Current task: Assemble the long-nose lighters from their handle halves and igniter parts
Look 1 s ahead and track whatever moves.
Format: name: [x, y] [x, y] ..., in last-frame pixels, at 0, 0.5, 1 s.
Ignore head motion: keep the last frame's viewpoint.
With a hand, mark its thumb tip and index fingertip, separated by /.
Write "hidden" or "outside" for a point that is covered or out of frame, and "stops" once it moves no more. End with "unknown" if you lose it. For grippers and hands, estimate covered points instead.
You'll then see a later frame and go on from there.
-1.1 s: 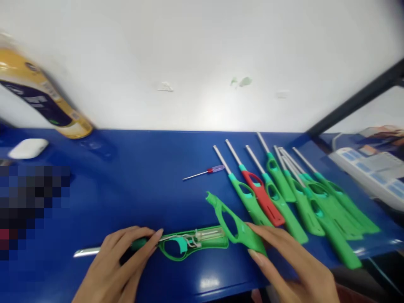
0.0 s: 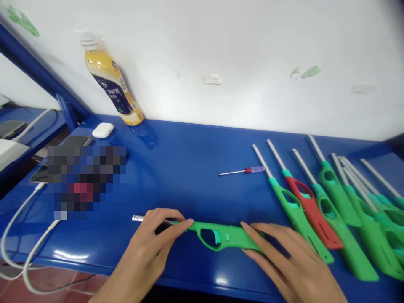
left hand: [172, 229]/[192, 219] [180, 227]/[199, 226] [181, 225]/[199, 221]

